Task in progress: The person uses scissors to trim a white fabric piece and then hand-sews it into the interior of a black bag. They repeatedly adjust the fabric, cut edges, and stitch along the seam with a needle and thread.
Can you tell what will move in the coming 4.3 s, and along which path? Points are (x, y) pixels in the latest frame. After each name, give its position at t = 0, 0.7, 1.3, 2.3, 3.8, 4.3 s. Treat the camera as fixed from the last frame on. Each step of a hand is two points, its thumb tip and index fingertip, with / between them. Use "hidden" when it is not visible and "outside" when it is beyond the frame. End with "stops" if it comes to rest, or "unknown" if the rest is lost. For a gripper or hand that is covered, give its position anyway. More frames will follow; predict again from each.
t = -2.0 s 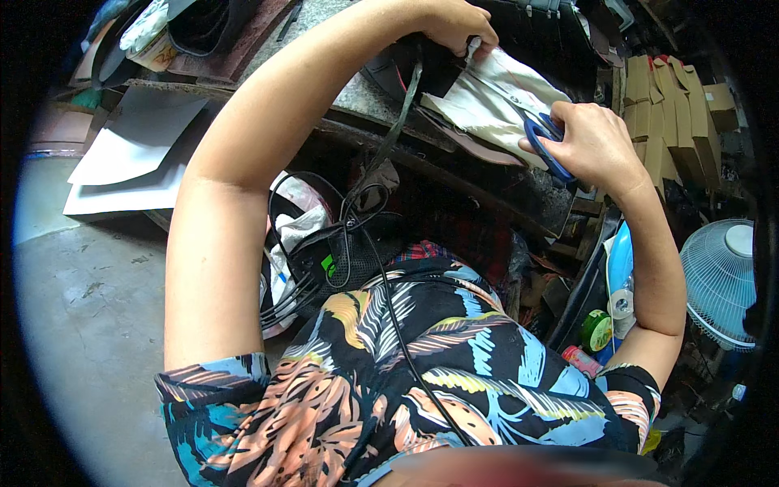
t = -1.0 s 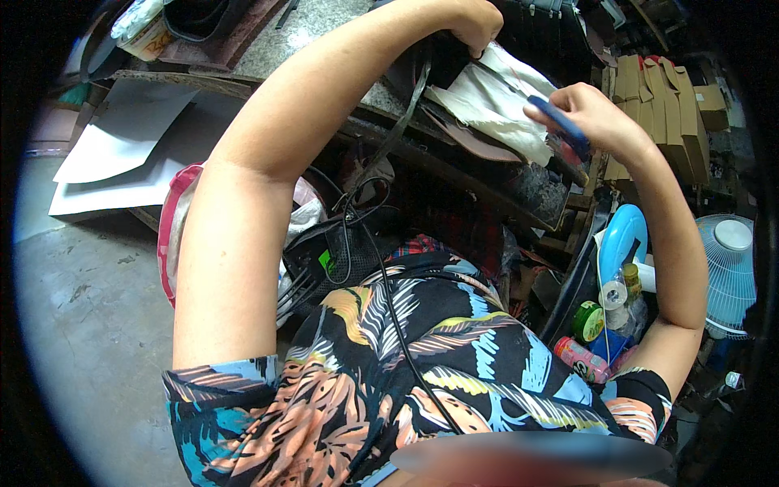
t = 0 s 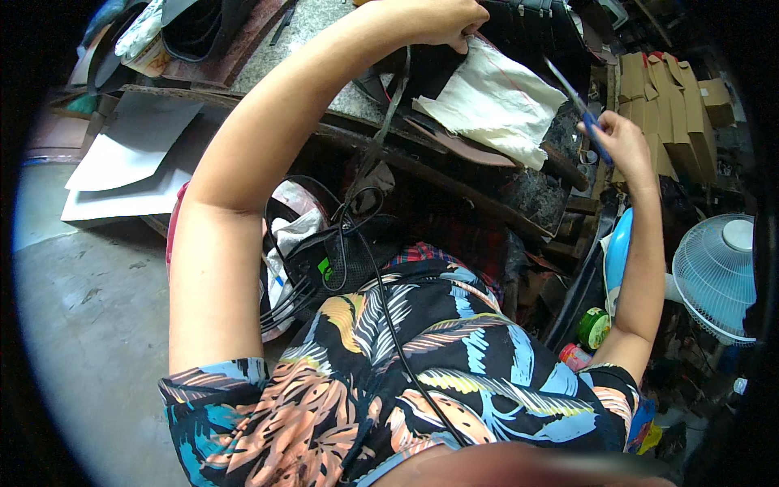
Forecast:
blue-handled scissors: (583, 112) (576, 129) stops
white fabric piece: (497, 102) (410, 121) (408, 138) (408, 141) (455, 117) (510, 71)
black bag with brown interior: (422, 73) (386, 40) (390, 34) (405, 39) (420, 38) (446, 36)
left hand: (458, 47)/(458, 31) outside (390, 84)/(403, 70) (405, 83)/(413, 74) (379, 64)/(382, 43) (415, 91)/(414, 74)
right hand: (579, 125)/(599, 134) (433, 56)/(449, 7) (421, 74)/(421, 54) (449, 87)/(439, 74) (485, 39)/(490, 10) (548, 28)/outside

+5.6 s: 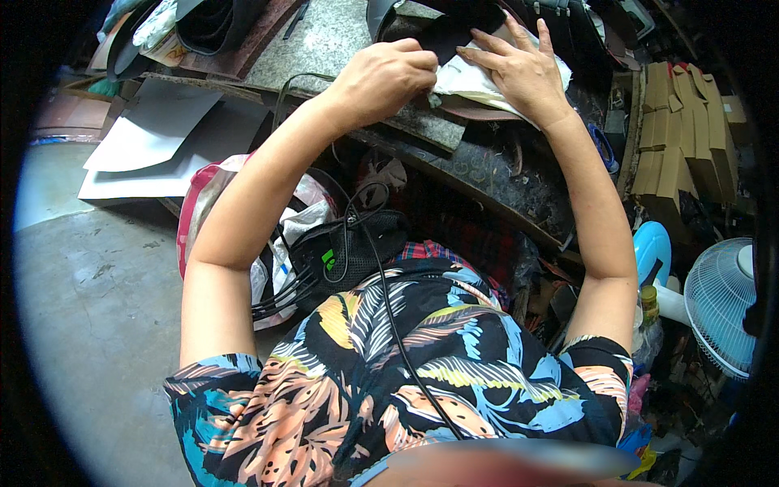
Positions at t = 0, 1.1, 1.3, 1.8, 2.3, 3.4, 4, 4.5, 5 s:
white fabric piece: (484, 75) (487, 75) (489, 77) (497, 76) (487, 64) (484, 102) (491, 70) stops
black bag with brown interior: (453, 37) (449, 45) (454, 41) (455, 42) (456, 44) (468, 42) (462, 44) (460, 46) (459, 50)
left hand: (421, 86)/(427, 81) (415, 58)/(432, 45) (460, 84)/(434, 49) (435, 60)/(430, 47) (437, 69)/(435, 58) (444, 74)/(454, 55) (454, 78)/(448, 52) (449, 92)/(441, 70) (456, 85)/(439, 68)
right hand: (488, 60)/(464, 51) (483, 63)/(473, 60) (489, 59)/(477, 54) (503, 55)/(488, 52) (474, 52)/(479, 45) (471, 82)/(484, 62) (494, 63)/(484, 65) stops

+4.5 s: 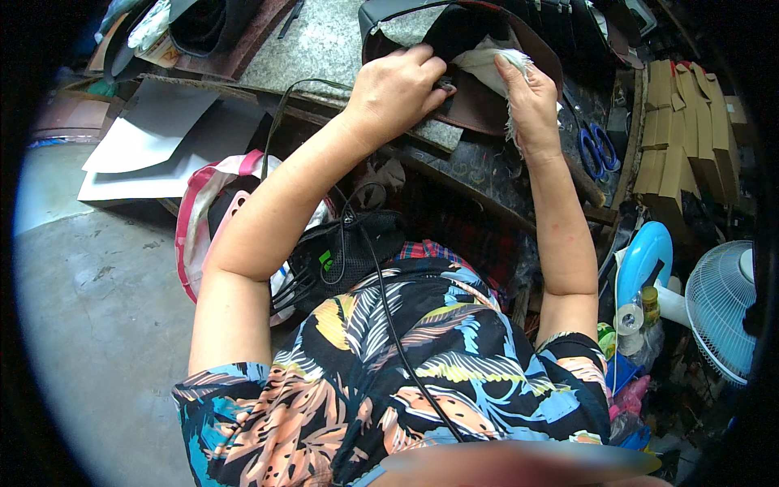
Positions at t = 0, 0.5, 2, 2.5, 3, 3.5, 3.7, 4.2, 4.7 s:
white fabric piece: (492, 69) (490, 70) (479, 55) (480, 55) (472, 50) (473, 48) (469, 48) (475, 52) (468, 55)
black bag with brown interior: (458, 44) (458, 48) (452, 61) (456, 62) (453, 64) stops
left hand: (447, 91)/(439, 68) (454, 84)/(437, 66) (439, 65)/(433, 59) (447, 64)/(443, 56) (447, 61)/(444, 59) (451, 70)/(435, 71) (444, 65)/(437, 64) (435, 79)/(433, 70) (436, 71)/(428, 69)
right hand: (497, 59)/(484, 55) (497, 60)/(485, 58) (470, 58)/(476, 53) (467, 60)/(478, 51) (455, 73)/(477, 50) (458, 72)/(479, 51) (460, 76)/(482, 56) (450, 81)/(477, 52) (445, 86)/(472, 58)

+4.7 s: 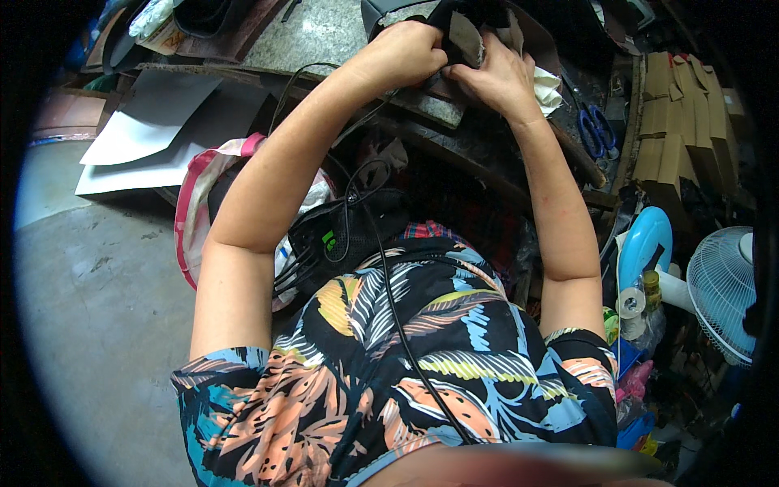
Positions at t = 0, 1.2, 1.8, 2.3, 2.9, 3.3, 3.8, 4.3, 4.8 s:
blue-handled scissors: (585, 111) (585, 111) (585, 111) (585, 111) (585, 111) (586, 114) (585, 117) (555, 103) (505, 32)
white fabric piece: (469, 40) (469, 42) (471, 34) (478, 31) (499, 56) (515, 81) (513, 78) (506, 82) (489, 57)
black bag with brown interior: (449, 46) (451, 41) (452, 32) (455, 30) (458, 27) stops
left hand: (438, 54)/(430, 53) (443, 56)/(434, 50) (447, 48)/(438, 43) (452, 47)/(447, 35) (450, 52)/(448, 38) (450, 53)/(453, 37) (431, 62)/(431, 52) (430, 57)/(443, 34) (440, 48)/(432, 40)
right hand: (446, 70)/(473, 44) (451, 68)/(474, 49) (459, 55)/(474, 41) (465, 44)/(476, 34) (473, 96)/(481, 95) (591, 110)/(601, 101) (592, 140)/(603, 127) (561, 135)/(567, 113) (490, 41)/(513, 26)

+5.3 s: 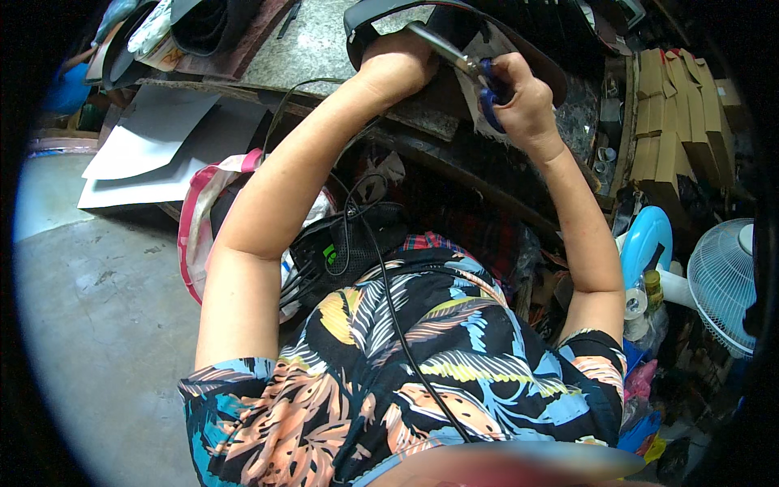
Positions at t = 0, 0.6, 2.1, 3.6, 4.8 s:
blue-handled scissors: (476, 71) (512, 41) (483, 50) (553, 133) (534, 136)
white fabric piece: (482, 89) (503, 84) (508, 116) (520, 87) (483, 46)
black bag with brown interior: (452, 37) (455, 36) (450, 42) (465, 51) (466, 108)
left hand: (430, 60)/(434, 49) (431, 65)/(450, 45) (443, 69)/(438, 58) (443, 30)/(448, 22) (436, 97)/(420, 87)
right hand: (478, 86)/(492, 64) (489, 60)/(507, 43) (479, 72)/(490, 50) (548, 151)/(559, 154) (541, 163)/(569, 153)

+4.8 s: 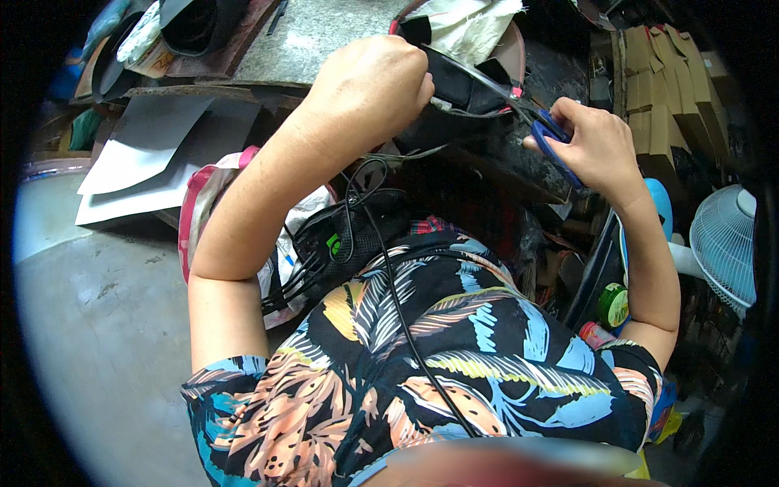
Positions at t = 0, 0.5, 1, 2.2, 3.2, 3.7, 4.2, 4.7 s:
blue-handled scissors: (526, 111) (545, 135) (528, 141) (515, 152) stops
white fabric piece: (469, 24) (517, 34) (501, 33) (512, 42) (510, 48) stops
black bag with brown interior: (456, 85) (460, 100) (461, 100) (459, 109) stops
left hand: (425, 76)/(408, 69) (503, 45)/(540, 26) (481, 56)/(500, 30) (476, 67)/(500, 51) (477, 63)/(482, 59) (475, 63)/(477, 61) (478, 66)/(479, 65) (477, 69)/(480, 72)
right hand: (536, 137)/(563, 125) (534, 138)/(550, 162) (551, 133)/(523, 182) (537, 137)/(506, 187) (541, 144)/(507, 188) (543, 148)/(510, 191) (550, 147)/(510, 188) (551, 142)/(509, 183)

